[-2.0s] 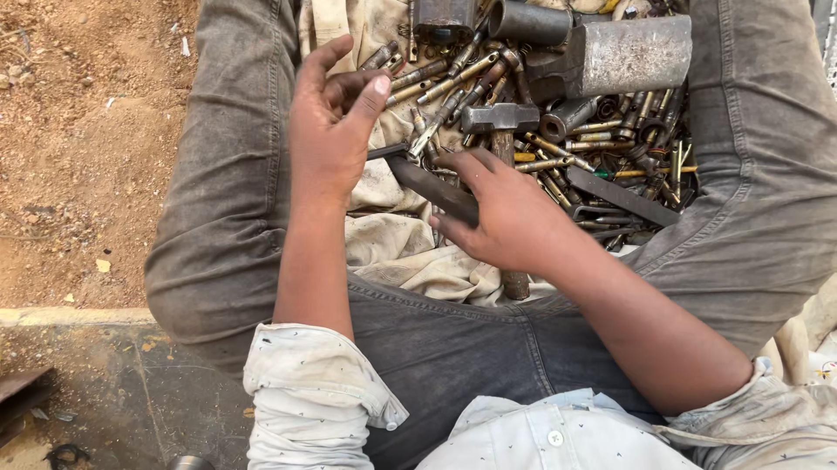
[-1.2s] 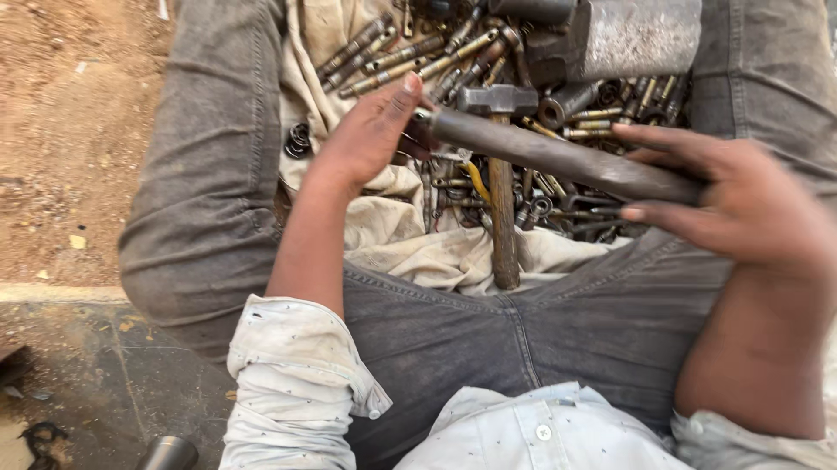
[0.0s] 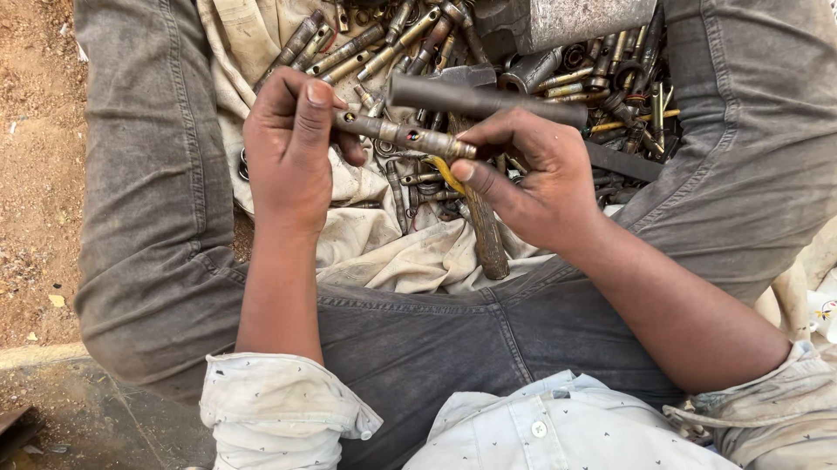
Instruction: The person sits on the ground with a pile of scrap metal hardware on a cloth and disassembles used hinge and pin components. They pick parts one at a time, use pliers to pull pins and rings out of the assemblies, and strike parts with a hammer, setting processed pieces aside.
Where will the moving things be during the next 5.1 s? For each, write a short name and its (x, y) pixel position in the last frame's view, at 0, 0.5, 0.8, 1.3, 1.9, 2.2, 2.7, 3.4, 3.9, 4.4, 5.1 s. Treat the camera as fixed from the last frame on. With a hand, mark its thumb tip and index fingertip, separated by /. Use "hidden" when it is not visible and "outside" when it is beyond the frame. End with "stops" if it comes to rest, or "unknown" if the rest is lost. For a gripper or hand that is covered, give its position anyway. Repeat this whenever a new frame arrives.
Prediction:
metal shaft with holes: (403, 134) (404, 146) (413, 132) (430, 139) (366, 134) (302, 117) (316, 116) (334, 125) (351, 131) (325, 113) (341, 117)
yellow-handled pliers: (438, 164) (438, 164) (438, 164) (438, 164) (431, 164) (428, 163) (463, 127) (425, 154) (426, 152) (443, 134) (429, 138)
left hand: (315, 90)/(326, 109) (362, 140)/(358, 146) (372, 117)/(352, 120) (436, 147)/(445, 155) (346, 114)/(387, 104) (290, 103)/(323, 96) (308, 100)/(338, 95) (325, 99)/(344, 104) (334, 101)/(350, 105) (317, 95)/(329, 75) (333, 94)/(345, 76)
right hand: (458, 172)/(466, 148) (476, 145)/(476, 162) (470, 156)/(485, 131) (485, 117)/(486, 62) (453, 176)/(454, 156) (446, 181)/(458, 159) (473, 186)/(448, 162) (464, 165)/(460, 149) (448, 170)/(446, 144) (461, 166)/(460, 140) (460, 147)/(460, 133)

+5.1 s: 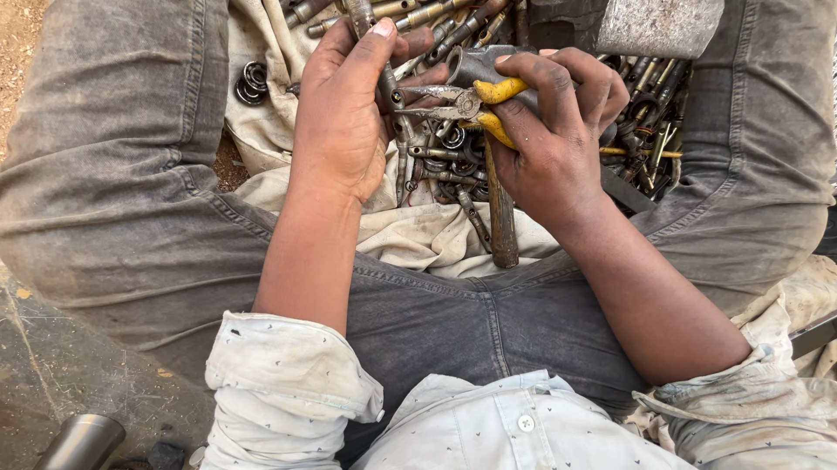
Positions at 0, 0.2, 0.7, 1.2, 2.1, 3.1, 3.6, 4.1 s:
metal shaft with holes: (378, 59) (380, 60) (382, 68) (414, 72) (376, 72) (380, 69) (405, 67) (401, 87)
yellow-handled pliers: (476, 106) (475, 108) (473, 111) (467, 122) (466, 109) (427, 155) (452, 165) (463, 146)
short yellow wire: hidden hidden hidden hidden hidden (383, 85) (418, 74) (415, 79)
left hand: (380, 29)/(394, 14) (382, 29)/(396, 17) (376, 29)/(394, 24) (396, 16)/(431, 41) (362, 9)/(394, 9) outside/(424, 31) (375, 3)/(435, 55) (397, 35)/(409, 59)
right hand: (489, 128)/(496, 113) (490, 128)/(498, 114) (472, 152)/(505, 124) (493, 134)/(495, 181) (486, 142)/(494, 121) (468, 162)/(470, 214) (513, 164)/(508, 237) (511, 159)/(500, 214)

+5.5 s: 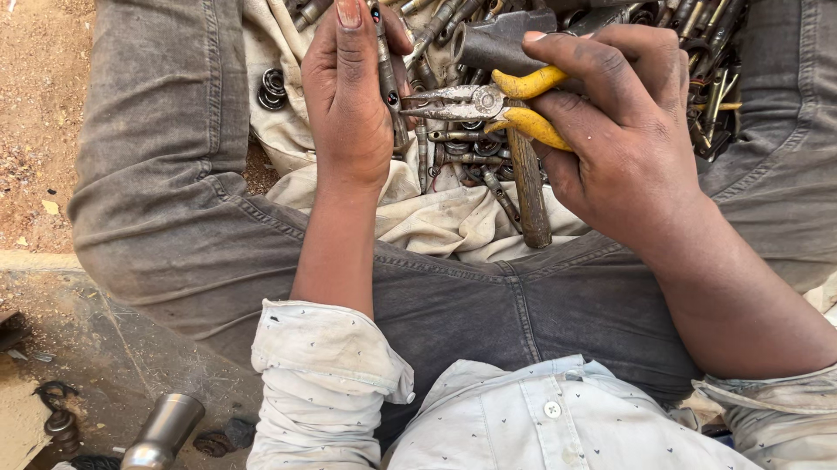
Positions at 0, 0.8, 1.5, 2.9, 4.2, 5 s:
metal shaft with holes: (386, 72) (362, 33) (390, 33) (428, 38) hidden (388, 70)
yellow-handled pliers: (497, 103) (497, 91) (504, 90) (519, 85) (543, 86) (481, 85)
left hand: (341, 20)/(397, 47) (367, 33)/(392, 40) (357, 11)/(423, 22) (406, 32)/(454, 47) (452, 67)/(461, 85) (352, 29)/(367, 22)
right hand: (529, 132)/(535, 106) (518, 155)/(508, 106) (503, 163)/(527, 110) (524, 153)/(554, 108) (641, 104)/(605, 80) (568, 131)/(541, 104)

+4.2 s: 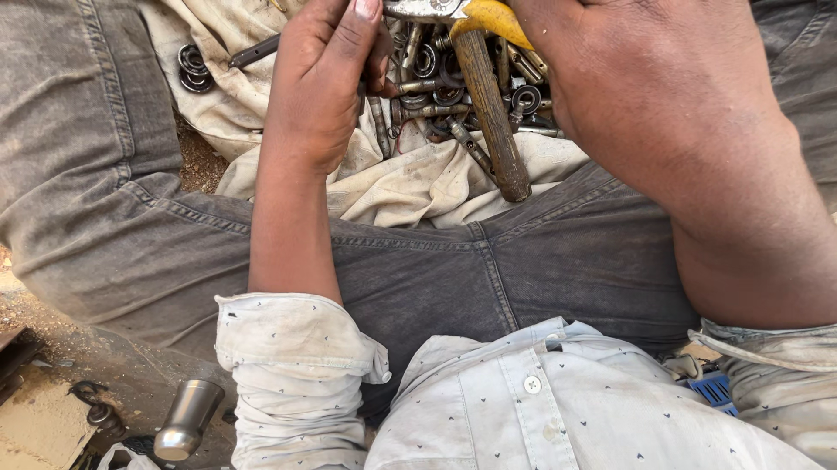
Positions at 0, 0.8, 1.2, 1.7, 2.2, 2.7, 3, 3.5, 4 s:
metal shaft with holes: hidden (295, 21) (290, 24) (269, 11) (304, 1) (300, 15) (300, 16) (306, 27) outside
yellow-handled pliers: (468, 10) (410, 21) (399, 26) (391, 43) outside outside outside outside outside
left hand: (367, 4)/(389, 25) outside outside outside outside outside outside outside outside
right hand: (594, 14)/outside (522, 61)/(484, 33) (488, 71)/(471, 42) (453, 108)/(437, 60) (459, 66)/(455, 10) (469, 72)/(459, 16) (489, 68)/(473, 17) (465, 71)/(462, 13) (470, 55)/(471, 2)

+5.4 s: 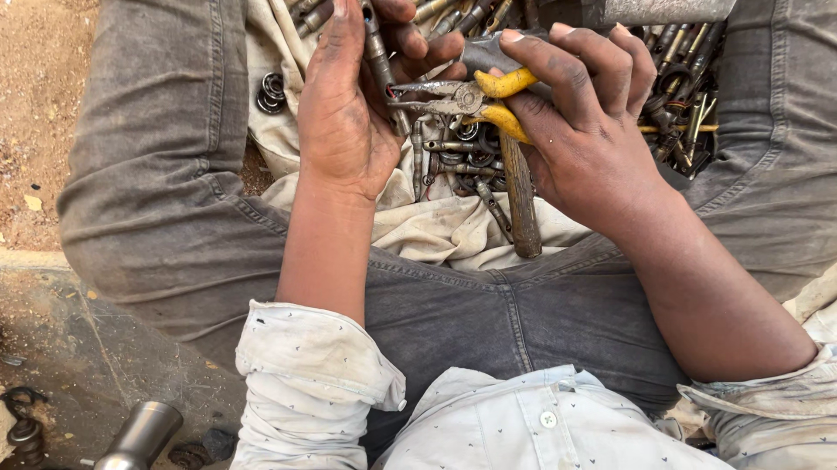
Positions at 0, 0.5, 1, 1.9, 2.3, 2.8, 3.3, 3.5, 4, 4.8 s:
metal shaft with holes: (378, 55) (380, 62) (373, 73) (380, 81) (389, 85) (380, 82) (383, 86) (383, 87) (383, 87) (363, 73)
yellow-handled pliers: (476, 99) (472, 116) (486, 107) (470, 130) (524, 102) (488, 106) (480, 114) (479, 119) (454, 173) (487, 110)
short red wire: hidden hidden hidden hidden hidden (388, 102) (393, 103) (392, 103) (391, 105) (393, 53)
left hand: (332, 5)/(393, 14) (340, 11)/(399, 31) outside/(382, 48) (347, 23)/(393, 52) (346, 11)/(398, 60) (345, 29)/(399, 42) (350, 29)/(410, 39) (350, 34)/(397, 42) (343, 10)/(385, 76) (311, 17)/(361, 57)
right hand: (511, 127)/(507, 104) (487, 168)/(501, 142) (507, 154)/(511, 120) (482, 183)/(493, 161) (511, 160)/(500, 158) (536, 140)/(522, 103) (517, 150)/(516, 125) (492, 172)/(512, 132) (510, 167)/(518, 234) (516, 161)/(510, 120)

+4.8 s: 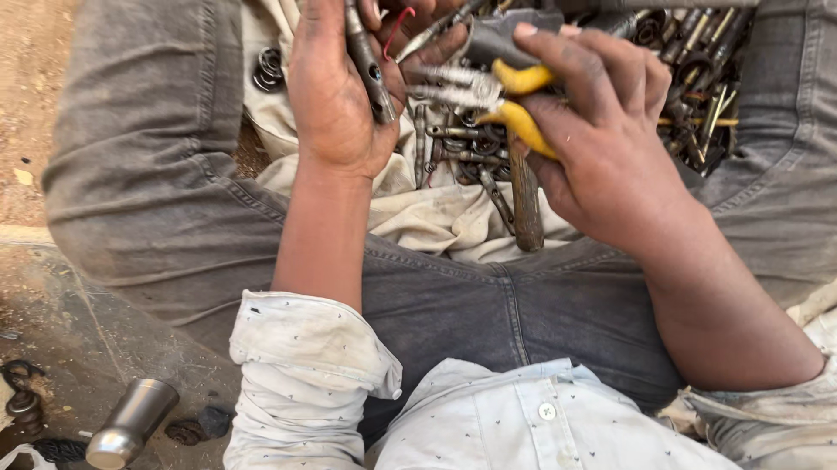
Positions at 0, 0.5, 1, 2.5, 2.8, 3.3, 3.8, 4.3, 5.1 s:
metal shaft with holes: (364, 50) (375, 55) (386, 63) (354, 59) (359, 61) (351, 61) (369, 63) (335, 26) (340, 25)
yellow-handled pliers: (494, 94) (482, 102) (484, 114) (470, 114) (471, 115) (461, 120) (455, 133) (462, 116) (453, 99)
short red wire: (396, 29) (408, 29) (422, 46) (373, 45) (378, 45) (372, 44) (392, 39) (372, 12) hidden
left hand: outside/(362, 33) outside/(383, 43) outside/(395, 52) outside/(353, 40) outside/(353, 31) outside/(348, 38) outside/(366, 31) outside/(353, 28) outside/(352, 5)
right hand: (523, 149)/(518, 106) (493, 145)/(505, 112) (494, 166)/(512, 125) (474, 182)/(482, 132) (478, 184)/(489, 129) (466, 192)/(477, 139) (459, 191)/(470, 165) (471, 176)/(481, 127) (472, 154)/(476, 102)

